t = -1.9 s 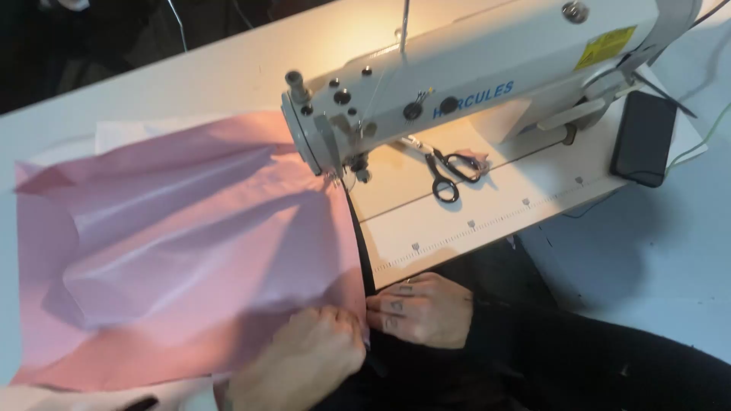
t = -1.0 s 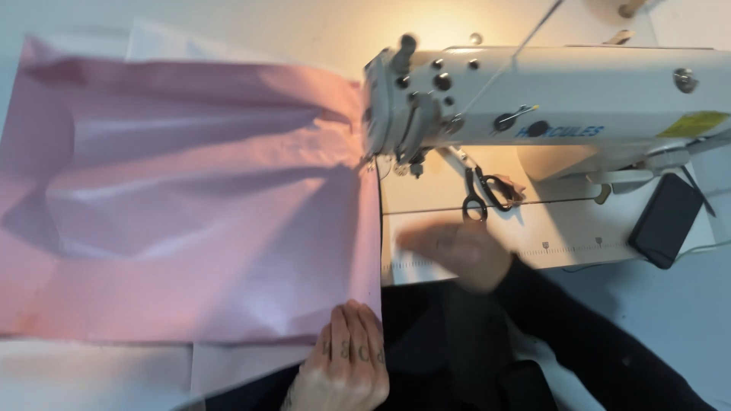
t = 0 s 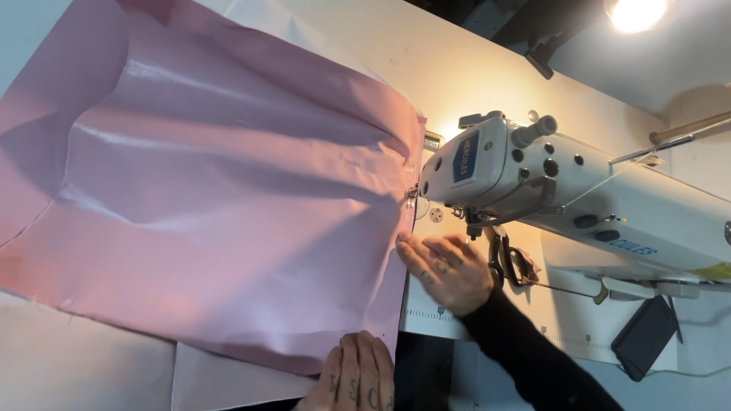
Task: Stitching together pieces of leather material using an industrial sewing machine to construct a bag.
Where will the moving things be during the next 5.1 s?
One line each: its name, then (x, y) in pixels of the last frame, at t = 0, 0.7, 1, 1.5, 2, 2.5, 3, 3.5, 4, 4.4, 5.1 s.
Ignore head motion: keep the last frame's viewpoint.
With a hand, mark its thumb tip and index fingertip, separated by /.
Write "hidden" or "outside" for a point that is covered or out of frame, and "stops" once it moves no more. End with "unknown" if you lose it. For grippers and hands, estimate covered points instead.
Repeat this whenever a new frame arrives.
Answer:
pink and white leather bag piece: (217, 188) (236, 173) (253, 171) (248, 176) (241, 155) (238, 137) (195, 137) (265, 196) (279, 206) (263, 175) (285, 198)
left hand: (369, 343)/(367, 335) (392, 244)/(404, 227) (397, 231)/(407, 212) (389, 222)/(397, 207) (393, 197)/(399, 193) (392, 185)/(390, 186) (406, 115)/(399, 78) (407, 116)/(411, 93) (415, 113)/(415, 85) (412, 68)/(409, 60) (337, 359)/(358, 334)
right hand: (417, 257)/(401, 244) (412, 260)/(405, 240) (415, 263)/(407, 240) (412, 260)/(405, 239) (414, 239)/(407, 227) (414, 235)/(408, 223) (405, 239)/(395, 222) (402, 232)/(393, 218) (405, 237)/(395, 214) (408, 246)/(402, 219) (433, 288)/(443, 280)

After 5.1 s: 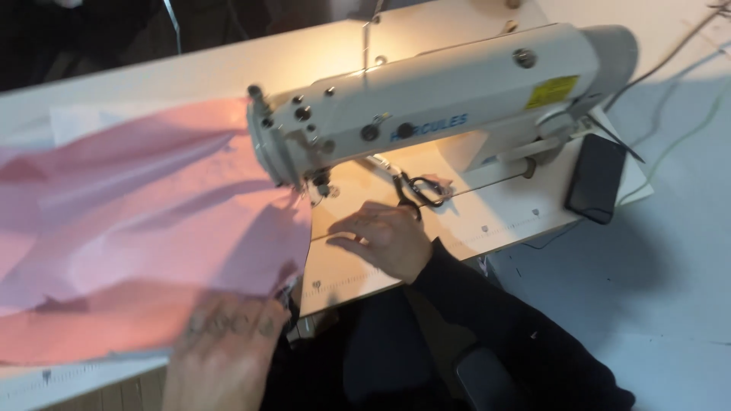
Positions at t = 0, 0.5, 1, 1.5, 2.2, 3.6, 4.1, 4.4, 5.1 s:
pink and white leather bag piece: (143, 234) (173, 212) (147, 215) (140, 209) (134, 209) (158, 198) (156, 201) (154, 200) (129, 213)
left hand: (264, 331)/(275, 304) (360, 305)/(351, 289) (322, 311)/(316, 302) (309, 326)/(300, 292) (327, 312)/(297, 293) (297, 327)/(302, 297) (292, 331)/(301, 305) (294, 333)/(300, 307) (297, 318)/(296, 301)
right hand: (332, 240)/(336, 229) (371, 306)/(360, 297) (356, 304)/(352, 298) (343, 305)/(333, 298) (332, 270)/(316, 259) (346, 314)/(335, 305) (340, 314)/(327, 308) (337, 313)/(321, 312) (323, 221)/(291, 223)

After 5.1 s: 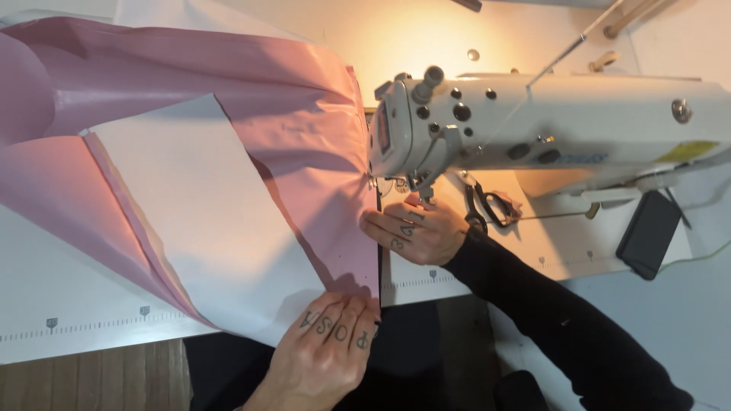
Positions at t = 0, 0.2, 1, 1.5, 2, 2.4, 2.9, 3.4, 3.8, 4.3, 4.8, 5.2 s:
pink and white leather bag piece: (188, 166) (181, 164) (176, 170) (187, 166) (174, 172) (180, 171) (187, 164) (193, 157) (185, 159) (188, 159) (197, 159) (204, 151)
left hand: (362, 328)/(363, 309) (372, 309)/(371, 285) (366, 284)/(355, 264) (364, 281)/(353, 267) (371, 292)/(354, 259) (388, 314)/(374, 279) (383, 306)/(368, 281) (381, 303)/(369, 278) (382, 299)/(368, 280) (385, 292)/(370, 277) (383, 278)/(373, 257) (386, 281)/(378, 254)
right hand: (396, 222)/(366, 218) (391, 221)/(367, 217) (385, 203)/(362, 202) (398, 222)/(369, 205) (397, 209)/(376, 203) (404, 239)/(375, 216) (409, 257)/(382, 225) (396, 269)/(380, 234) (400, 267)/(384, 235) (398, 262)/(385, 232) (401, 253)/(383, 220) (404, 256)/(386, 228)

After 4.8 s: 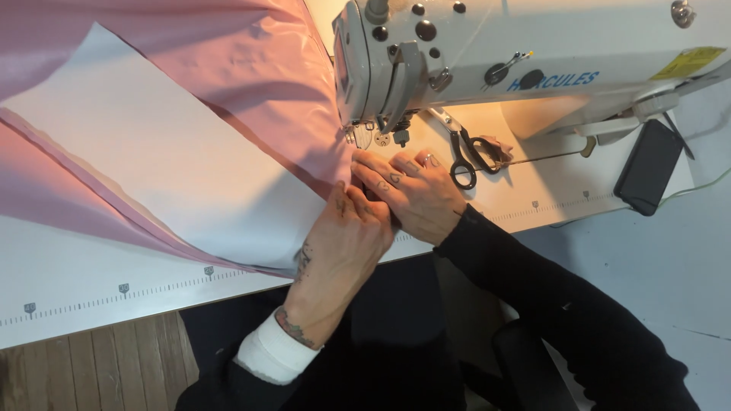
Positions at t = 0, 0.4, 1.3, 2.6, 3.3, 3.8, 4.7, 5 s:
pink and white leather bag piece: (154, 114) (158, 103) (200, 76) (196, 83) (174, 89) (171, 85) (199, 86) (193, 97)
left hand: (364, 221)/(353, 202) (367, 222)/(356, 197) (359, 224)/(364, 192) (373, 231)/(369, 207) (356, 232)/(354, 203) (345, 239)/(334, 219) (347, 234)/(344, 218) (348, 225)/(339, 186)
right hand: (381, 197)/(359, 165) (384, 198)/(362, 171) (389, 200)/(384, 194) (360, 195)/(372, 212) (358, 189)/(362, 216) (375, 241)/(351, 209) (392, 227)/(370, 209) (386, 226)/(367, 208)

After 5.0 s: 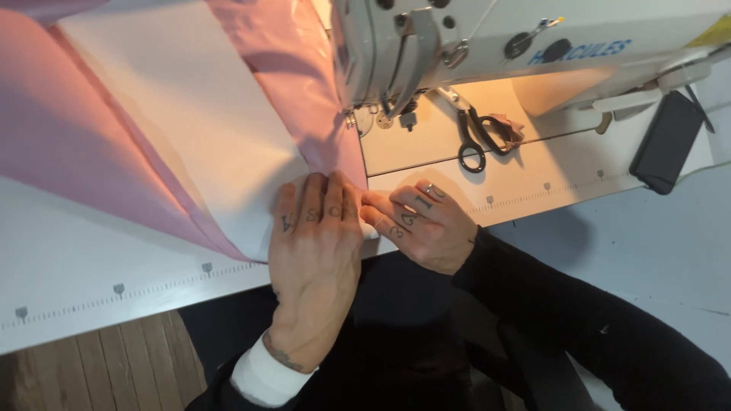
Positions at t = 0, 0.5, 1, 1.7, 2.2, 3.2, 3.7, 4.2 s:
pink and white leather bag piece: (166, 86) (168, 85) (168, 55) (161, 49) (161, 55) (148, 38) (147, 27) outside
left hand: (347, 223)/(336, 181) (347, 220)/(335, 179) (343, 192)/(333, 155) (358, 190)/(346, 135) (347, 189)/(345, 127) (337, 161)/(344, 116) (351, 171)/(345, 111) (368, 170)/(376, 143)
right hand: (389, 222)/(367, 204) (387, 221)/(369, 203) (389, 199)/(369, 181) (393, 177)/(375, 164) (391, 182)/(372, 164) (393, 163)/(374, 148) (391, 160)/(371, 142) (415, 143)/(416, 130)

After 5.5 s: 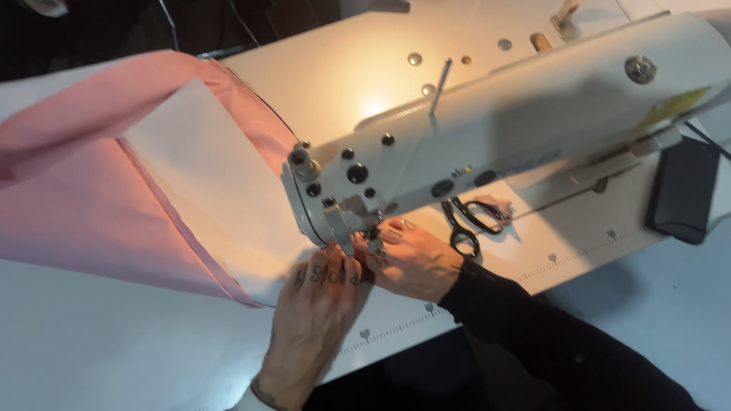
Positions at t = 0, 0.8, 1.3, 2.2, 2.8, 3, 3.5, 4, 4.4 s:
pink and white leather bag piece: (154, 166) (169, 168) (160, 165) (146, 155) (135, 183) (139, 178) (19, 257) outside outside
left hand: (342, 291)/(345, 261) (347, 282)/(347, 263) (342, 272)/(341, 248) (339, 267)/(341, 241) (339, 269)/(337, 249) (331, 265)/(326, 251) (208, 351)/(202, 341) (129, 385)/(124, 368) (136, 380)/(116, 359)
right hand: (370, 268)/(361, 251) (565, 196)/(571, 183) (588, 198)/(608, 179) (574, 194)/(598, 171) (559, 202)/(588, 178) (554, 204)/(581, 179) (542, 230)/(547, 216) (167, 368)/(137, 338) (138, 336)/(162, 337)

